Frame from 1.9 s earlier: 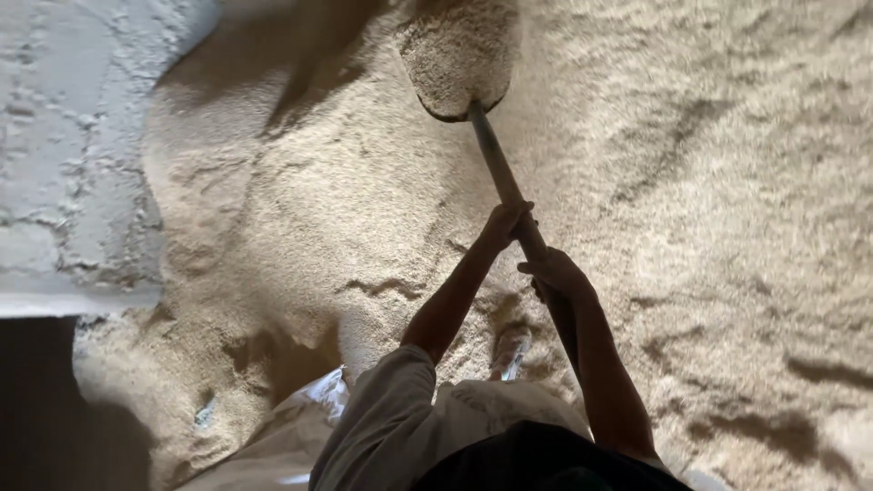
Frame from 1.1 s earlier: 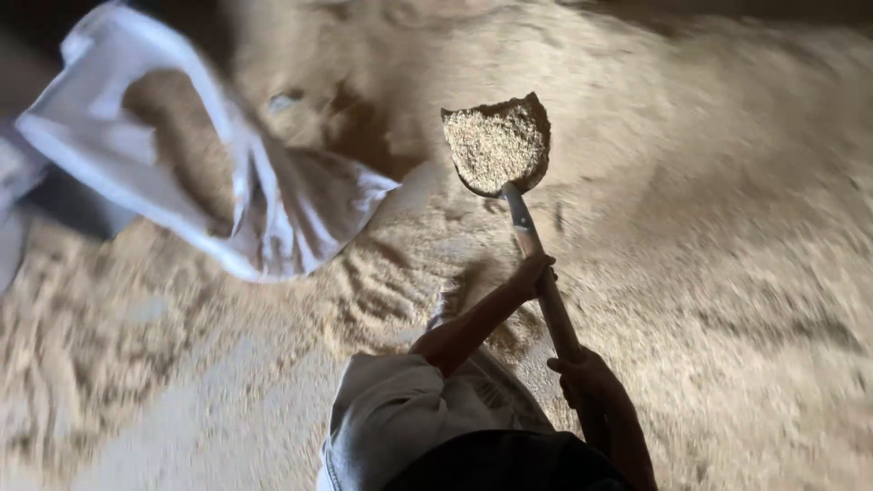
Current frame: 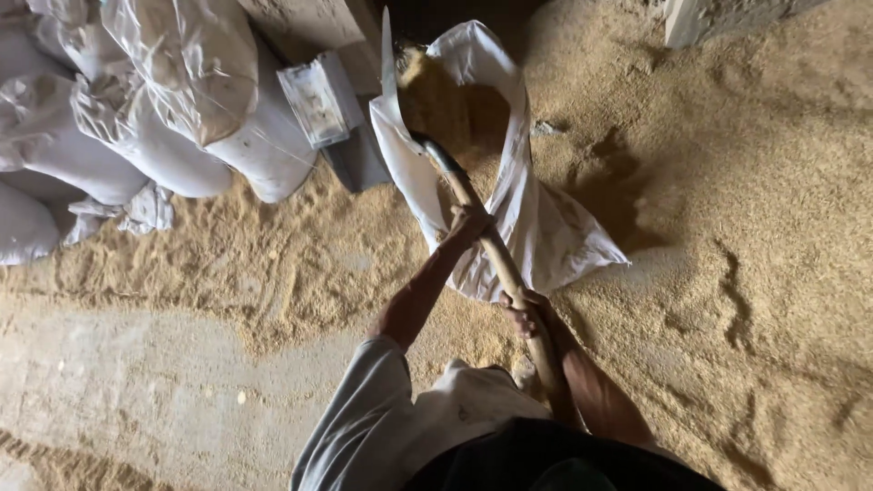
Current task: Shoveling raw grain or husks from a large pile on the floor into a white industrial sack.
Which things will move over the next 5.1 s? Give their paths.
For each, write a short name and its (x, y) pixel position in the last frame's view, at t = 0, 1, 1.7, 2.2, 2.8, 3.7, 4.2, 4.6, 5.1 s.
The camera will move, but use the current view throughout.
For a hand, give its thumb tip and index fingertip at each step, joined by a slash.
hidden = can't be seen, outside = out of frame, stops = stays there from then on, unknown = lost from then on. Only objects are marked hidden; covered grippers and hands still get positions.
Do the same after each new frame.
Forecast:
metal shovel with wooden handle: (450, 170) (687, 421) outside outside outside outside (771, 380) (542, 295) (486, 197)
left hand: (495, 216)/(469, 211) (698, 483)/(691, 484) outside outside outside outside (805, 472)/(796, 472) (600, 351)/(599, 358) (540, 243)/(539, 243)
right hand: (524, 292)/(509, 301) outside outside outside outside outside outside (579, 459)/(594, 456) (527, 297)/(537, 308)

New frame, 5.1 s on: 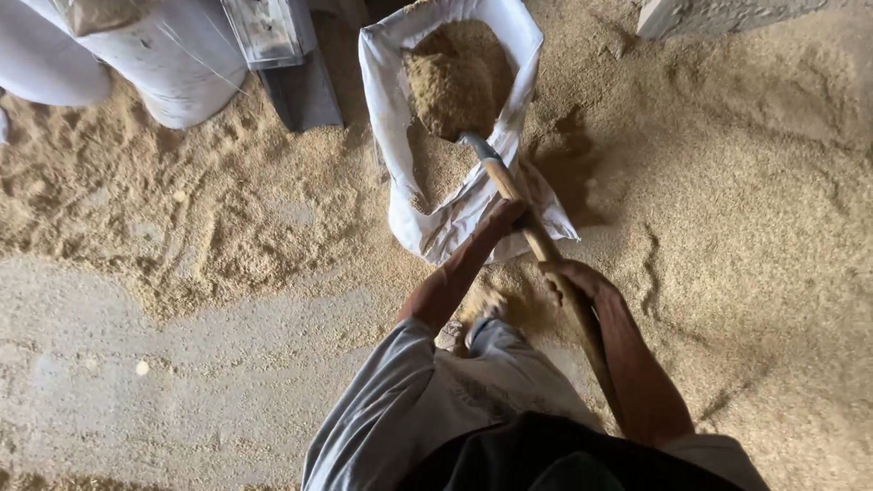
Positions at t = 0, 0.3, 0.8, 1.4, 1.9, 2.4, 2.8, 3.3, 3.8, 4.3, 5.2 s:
metal shovel with wooden handle: (490, 160) (500, 149) (503, 127) (499, 123) (500, 150) (524, 182) (514, 193) (523, 202) (564, 290) (551, 400) (676, 478)
open white woven sack: (457, 136) (457, 136) (457, 136) (452, 160) (441, 138) (429, 136) (419, 125) (434, 130) (445, 125) (440, 165) (440, 165)
left hand: (530, 213)/(529, 212) (543, 208)/(544, 199) (511, 183)/(515, 180) (414, 200)/(413, 205) (428, 203)/(424, 224) (403, 195)/(408, 201) (378, 192)/(384, 219) (403, 211)/(393, 213) (449, 224)/(451, 221) (515, 378)/(509, 380) (653, 488)/(636, 489)
right hand: (538, 270)/(542, 281) (550, 240)/(555, 237) (547, 175)/(567, 148) (529, 152)/(551, 134) (535, 179)/(535, 148) (569, 197)/(570, 184) (563, 219)/(560, 185) (573, 229)/(565, 196) (601, 358)/(624, 349) (523, 429)/(533, 438) outside

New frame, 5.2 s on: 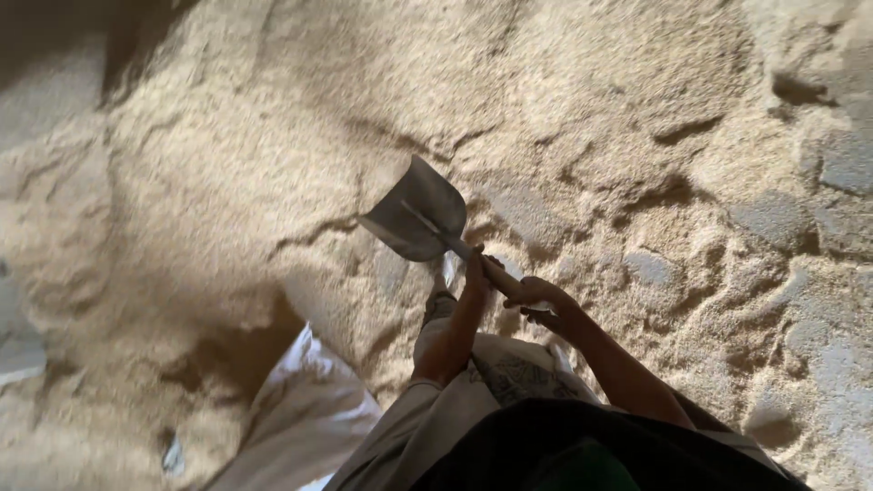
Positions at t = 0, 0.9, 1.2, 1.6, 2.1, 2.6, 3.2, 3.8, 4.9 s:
metal shovel with wooden handle: (461, 250) (524, 90) (554, 114) (554, 76) outside outside (413, 80) (330, 354) outside
left hand: (482, 240)/(490, 252) (541, 115)/(541, 130) (571, 138)/(567, 148) (567, 82)/(567, 95) outside outside (437, 72)/(437, 82) (342, 318)/(350, 317) outside
right hand: (518, 307)/(509, 297) (565, 138)/(556, 149) (572, 156)/(573, 167) (574, 118)/(580, 130) outside/(493, 10) (490, 14)/(499, 20) (512, 117)/(514, 109) (433, 322)/(435, 304) outside

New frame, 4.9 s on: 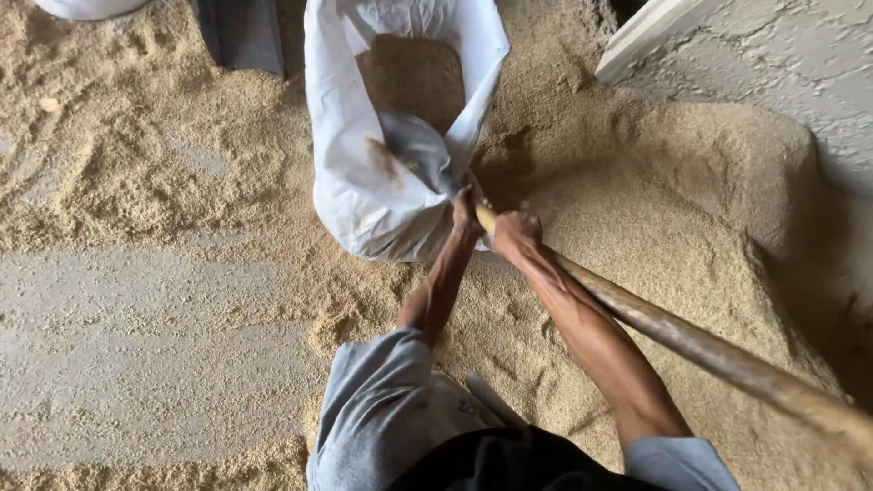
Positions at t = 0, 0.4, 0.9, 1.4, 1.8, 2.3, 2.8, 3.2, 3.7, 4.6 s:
metal shovel with wooden handle: (483, 213) (489, 239) (554, 253) outside outside outside outside outside outside (593, 364)
left hand: (470, 185)/(475, 191) (470, 208)/(478, 213) (572, 274)/(572, 277) outside outside outside outside outside outside (598, 378)/(590, 376)
right hand: (506, 222)/(514, 219) (518, 269)/(524, 255) (555, 353)/(586, 345) outside outside outside outside outside outside (601, 486)/(601, 489)

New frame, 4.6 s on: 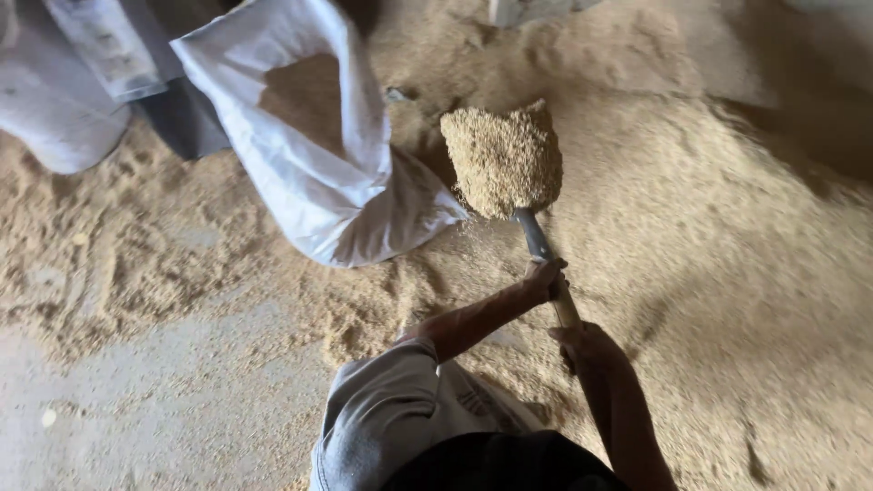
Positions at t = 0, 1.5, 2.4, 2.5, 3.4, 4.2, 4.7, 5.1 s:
metal shovel with wooden handle: (536, 240) (403, 136) (590, 394) (607, 426) outside (777, 317) (819, 318) (738, 287)
left hand: (567, 262)/(562, 264) (395, 115)/(397, 119) (598, 413)/(593, 419) (601, 448)/(590, 456) outside (757, 341)/(753, 346) (802, 351)/(796, 354) (751, 317)/(740, 314)
right hand: (551, 331)/(561, 339) (432, 161)/(434, 141) (569, 442)/(575, 453) (570, 488)/outside outside (781, 377)/(779, 390) (832, 413)/(835, 429) (764, 398)/(767, 401)

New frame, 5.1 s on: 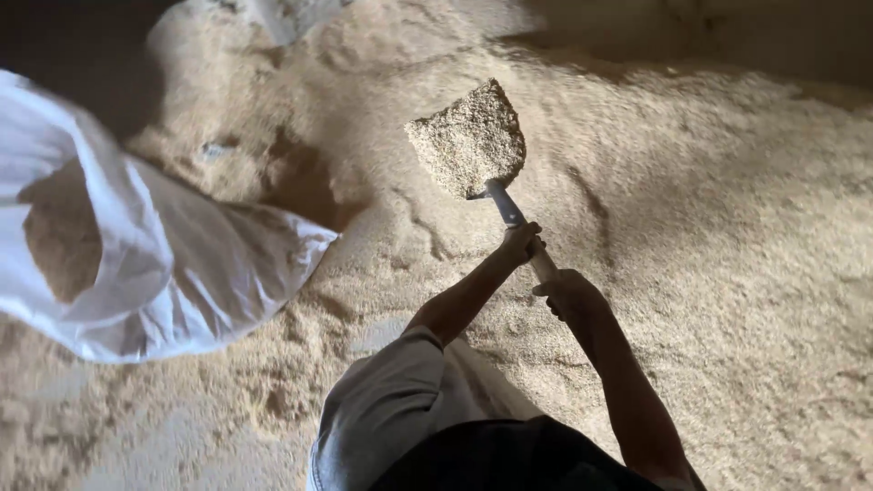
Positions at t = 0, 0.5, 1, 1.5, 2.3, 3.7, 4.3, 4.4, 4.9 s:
metal shovel with wooden handle: (509, 211) (346, 179) (113, 153) (90, 166) (173, 195) (486, 398) (470, 274) (476, 254) (478, 215)
left hand: (542, 226)/(536, 226) (398, 173)/(401, 178) (155, 125)/(167, 128) (87, 145)/(97, 148) (179, 178)/(188, 175) (493, 424)/(490, 428) (476, 293)/(470, 304) (485, 271)/(480, 284) (485, 240)/(483, 247)
right hand: (535, 293)/(545, 293) (386, 244)/(402, 238) (161, 185)/(186, 171) (115, 187)/(118, 163) (206, 218)/(212, 193) (441, 440)/(443, 462) (434, 323)/(445, 337) (450, 295)/(453, 313) (452, 275)/(463, 286)

